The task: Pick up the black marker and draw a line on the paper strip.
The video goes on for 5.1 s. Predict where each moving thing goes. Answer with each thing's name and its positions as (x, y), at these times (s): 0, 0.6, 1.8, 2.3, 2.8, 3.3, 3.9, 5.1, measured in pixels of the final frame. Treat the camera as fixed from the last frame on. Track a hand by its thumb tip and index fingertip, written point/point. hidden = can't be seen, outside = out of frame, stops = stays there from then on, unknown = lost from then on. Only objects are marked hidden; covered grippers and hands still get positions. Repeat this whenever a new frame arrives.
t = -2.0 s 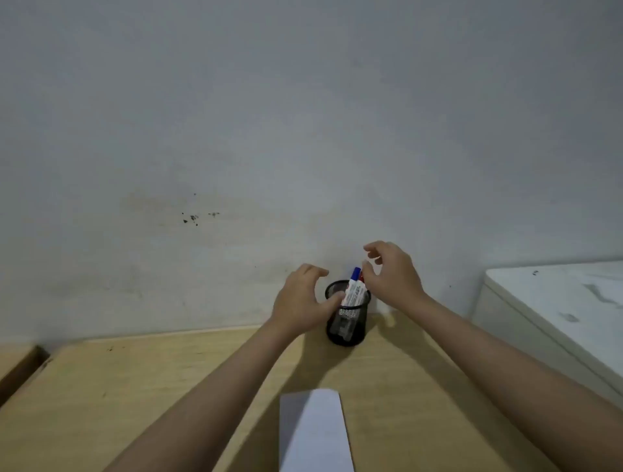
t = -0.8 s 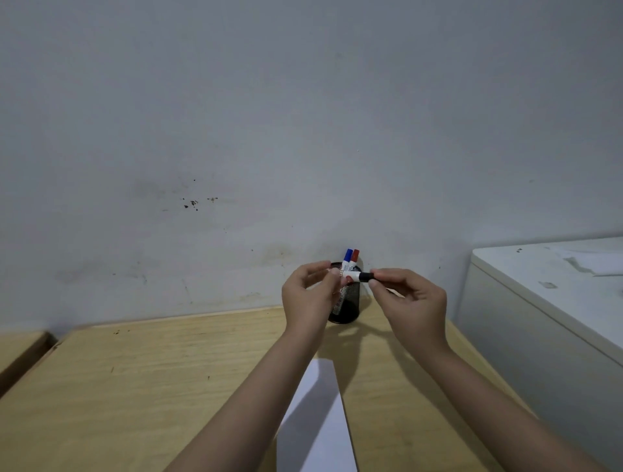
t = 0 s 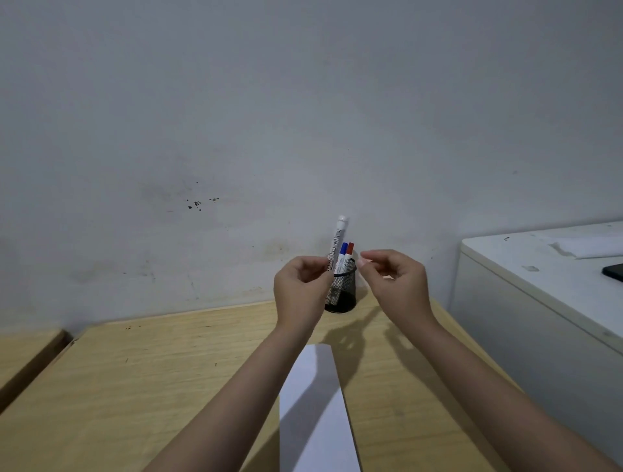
black marker: (336, 248) (357, 251) (347, 294) (318, 323) (315, 334) (315, 335) (330, 327) (329, 298)
black marker cap: (342, 277) (319, 280) hidden (279, 331) (279, 331) (279, 331) (280, 331) (286, 300)
left hand: (331, 274)/(331, 263) (326, 285)/(324, 280) (281, 338)/(288, 334) (293, 375)/(279, 354) (292, 374)/(282, 350) (292, 375)/(281, 351) (284, 335)/(287, 316) (288, 302)/(288, 295)
right hand: (359, 259)/(359, 258) (338, 245)/(338, 262) (314, 292)/(324, 297) (287, 323)/(300, 327) (292, 331)/(305, 340) (294, 340)/(304, 341) (310, 312)/(314, 323) (302, 284)/(309, 299)

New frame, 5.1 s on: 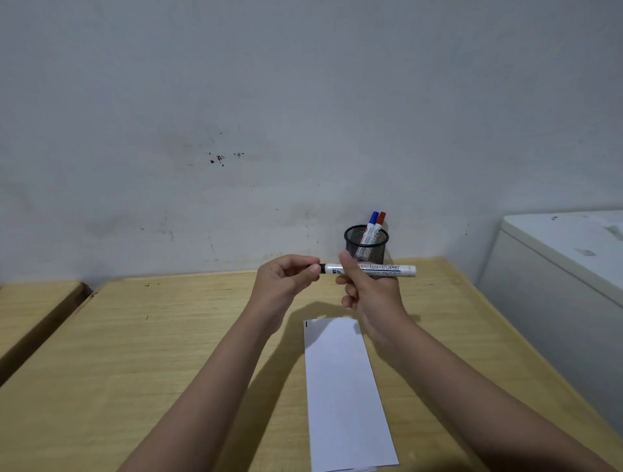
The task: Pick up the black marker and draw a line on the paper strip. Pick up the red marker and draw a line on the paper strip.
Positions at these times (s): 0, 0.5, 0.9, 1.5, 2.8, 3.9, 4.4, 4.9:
black marker: (366, 270) (361, 232) (388, 208) hidden hidden (369, 246) stops
red marker: (373, 238) (373, 238) (373, 238) (371, 239) (375, 224) (409, 230) (402, 241) (363, 278)
black marker cap: (319, 269) (346, 217) (406, 178) hidden hidden (383, 219) stops
red marker cap: (382, 218) (382, 218) (382, 218) (380, 216) (332, 259) (304, 288) (305, 299) (305, 301)
left hand: (320, 271)/(320, 263) (351, 216)/(336, 206) (370, 234)/(349, 226) (372, 238)/(349, 233) (359, 247)/(354, 235) (306, 289)/(305, 281) (307, 308)/(301, 286) (319, 342)/(307, 319)
right hand: (339, 253)/(344, 270) (357, 243)/(356, 215) (393, 192)/(408, 174) (375, 218)/(378, 213) (361, 221)/(364, 232) (382, 227)/(379, 241) (370, 244)/(370, 254) (327, 278)/(338, 280)

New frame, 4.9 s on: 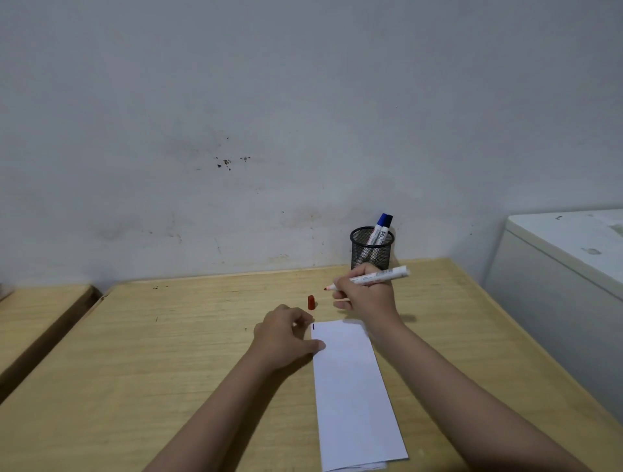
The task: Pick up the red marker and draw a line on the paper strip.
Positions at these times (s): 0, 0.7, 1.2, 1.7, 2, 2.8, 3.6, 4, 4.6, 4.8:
red marker: (370, 278) (351, 303) (348, 302) (356, 302) (368, 299) (375, 272) (369, 253) (359, 255) (392, 225) (386, 241)
red marker cap: (311, 303) (311, 303) (311, 303) (311, 303) (311, 303) (321, 274) (325, 254) (338, 249) (400, 203) (393, 222)
left hand: (326, 342)/(314, 320) (326, 342)/(316, 321) (326, 342)/(314, 321) (326, 343)/(314, 321) (302, 303)/(303, 299) (317, 274)/(319, 267) (323, 253)/(321, 251) (346, 245)/(342, 240) (371, 238)/(359, 239) (372, 239)/(360, 238)
right hand: (334, 279)/(344, 281) (325, 302)/(336, 311) (323, 303)/(334, 312) (331, 302)/(341, 308) (341, 286)/(350, 296) (343, 258)/(350, 272) (342, 244)/(343, 261) (355, 257)/(354, 246) (394, 217)/(402, 201) (387, 234)/(396, 220)

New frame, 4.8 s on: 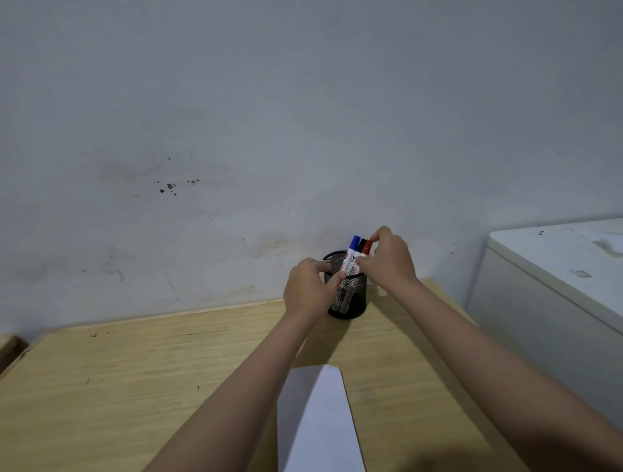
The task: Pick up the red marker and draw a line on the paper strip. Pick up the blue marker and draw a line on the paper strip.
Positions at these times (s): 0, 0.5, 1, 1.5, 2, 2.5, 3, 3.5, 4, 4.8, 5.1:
red marker: (360, 270) (356, 275) (351, 282) stops
blue marker: (346, 269) (344, 268) (330, 234) (298, 279) (355, 302) (368, 315) (395, 304) (368, 314) (321, 343) (320, 354) (319, 354)
blue marker cap: (354, 242) (353, 242) (358, 235) (301, 332) (305, 333) (315, 351) (277, 334) (285, 343) (286, 350) stops
left hand: (345, 268)/(332, 266) (346, 269)/(331, 268) (329, 265)/(328, 253) (303, 299)/(298, 295) (317, 340)/(308, 329) (320, 359)/(319, 357) (275, 334)/(286, 326) (288, 351)/(289, 327) (291, 400)/(280, 369) (292, 402)/(281, 377) (293, 400)/(281, 375)
right hand: (362, 260)/(371, 243) (348, 244)/(354, 239) (365, 235)/(365, 235) (337, 295)/(340, 289) (356, 272)/(351, 295) (334, 313)/(334, 327) (363, 299)/(362, 315) (341, 315)/(345, 330) (289, 334)/(295, 343) (298, 347)/(306, 366) (297, 350)/(306, 367)

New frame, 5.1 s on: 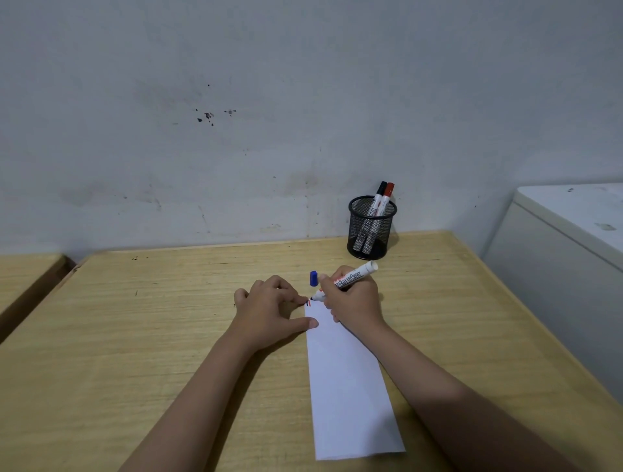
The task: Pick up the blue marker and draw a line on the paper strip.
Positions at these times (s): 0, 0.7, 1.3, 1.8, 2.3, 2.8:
blue marker: (347, 280) (366, 275) (385, 264) (382, 253) (351, 218) (402, 187)
blue marker cap: (313, 278) (313, 278) (320, 253) (332, 250) (316, 212) (404, 148)
left hand: (320, 318)/(308, 299) (314, 291)/(308, 278) (315, 255)/(318, 248) (326, 251)/(331, 248) (316, 208)/(318, 205) (373, 163)/(354, 163)
right hand: (325, 278)/(333, 293) (345, 259)/(343, 266) (369, 252)/(353, 255) (362, 238)/(349, 247) (348, 224)/(366, 242) (394, 178)/(410, 133)

